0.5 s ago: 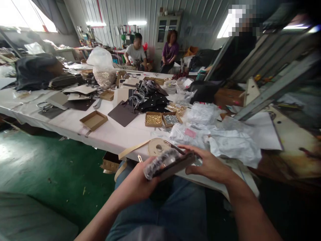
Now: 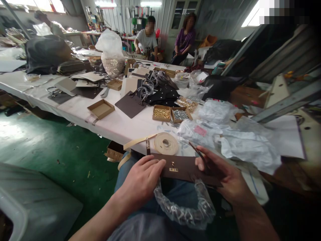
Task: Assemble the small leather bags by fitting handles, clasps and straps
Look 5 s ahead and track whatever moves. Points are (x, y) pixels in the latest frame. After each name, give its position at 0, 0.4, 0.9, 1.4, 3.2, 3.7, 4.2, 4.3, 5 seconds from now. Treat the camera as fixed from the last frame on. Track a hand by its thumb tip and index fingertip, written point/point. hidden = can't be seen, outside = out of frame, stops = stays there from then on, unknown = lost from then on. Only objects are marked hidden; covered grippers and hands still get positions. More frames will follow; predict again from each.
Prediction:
brown leather bag panel with handle, clasp and straps: (182, 170) (177, 169) (177, 164) (174, 152) hidden hidden hidden (165, 159) (155, 167)
small gold metal fitting: hidden hidden hidden hidden hidden hidden (231, 132) (213, 135) (151, 150)
left hand: (161, 175)/(171, 164) (153, 181)/(161, 175) (145, 160)/(148, 150) (162, 184)/(148, 149) unknown
right hand: (200, 176)/(199, 149) (199, 182)/(202, 168) (201, 182)/(209, 183) (157, 160)/(152, 152) (234, 137)/(234, 138) (252, 135)/(247, 135) (234, 134)/(230, 132) (215, 137)/(212, 134) (155, 151)/(149, 148)

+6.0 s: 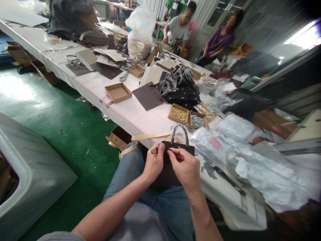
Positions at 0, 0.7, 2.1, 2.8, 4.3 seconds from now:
brown leather bag panel with handle, clasp and straps: (170, 169) (168, 171) (176, 171) (178, 171) (175, 167)
small gold metal fitting: hidden hidden hidden (196, 163) (191, 151)
left hand: (165, 143)/(166, 152) (163, 144)/(164, 153) (167, 151)/(163, 147) stops
right hand: (170, 151)/(169, 149) (166, 151)/(164, 152) (246, 157)/(248, 157) (204, 164)/(198, 160) (193, 153)/(190, 151)

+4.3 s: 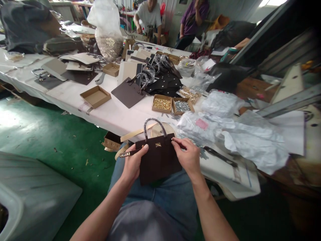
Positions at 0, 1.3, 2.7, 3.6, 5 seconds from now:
brown leather bag panel with handle, clasp and straps: (159, 159) (161, 160) (159, 166) (164, 174) (203, 211)
left hand: (148, 145)/(147, 143) (154, 151)/(155, 148) (155, 155)/(155, 153) (151, 151)/(155, 150) (165, 164)/(159, 135)
right hand: (175, 141)/(172, 139) (173, 142)/(170, 143) (181, 158)/(182, 153) (173, 171)/(179, 157) (246, 213)/(257, 185)

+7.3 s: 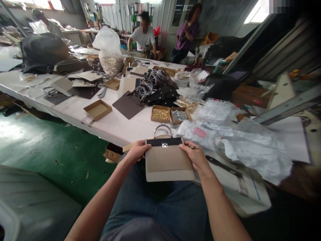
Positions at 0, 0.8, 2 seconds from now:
right hand: (180, 144)/(180, 144) (180, 143)/(181, 143) (201, 153)/(203, 151)

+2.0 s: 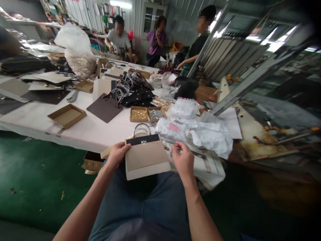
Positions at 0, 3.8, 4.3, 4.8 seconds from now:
brown leather bag panel with handle, clasp and straps: (146, 157) hidden hidden (151, 151)

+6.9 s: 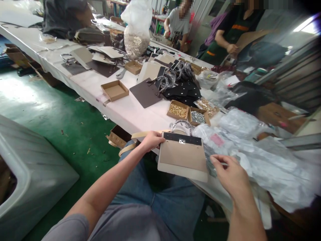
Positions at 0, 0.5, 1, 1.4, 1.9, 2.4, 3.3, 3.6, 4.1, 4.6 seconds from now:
left hand: (165, 141)/(164, 142) (168, 142)/(168, 142) (169, 141)/(170, 141) stops
right hand: (213, 159)/(211, 158) (177, 136)/(172, 136) (170, 141)/(169, 137) (171, 142)/(168, 137) (171, 142)/(168, 138) (172, 142)/(169, 138) (173, 142)/(169, 137) (178, 137)/(174, 134) (172, 138)/(173, 138) (171, 137)/(170, 137)

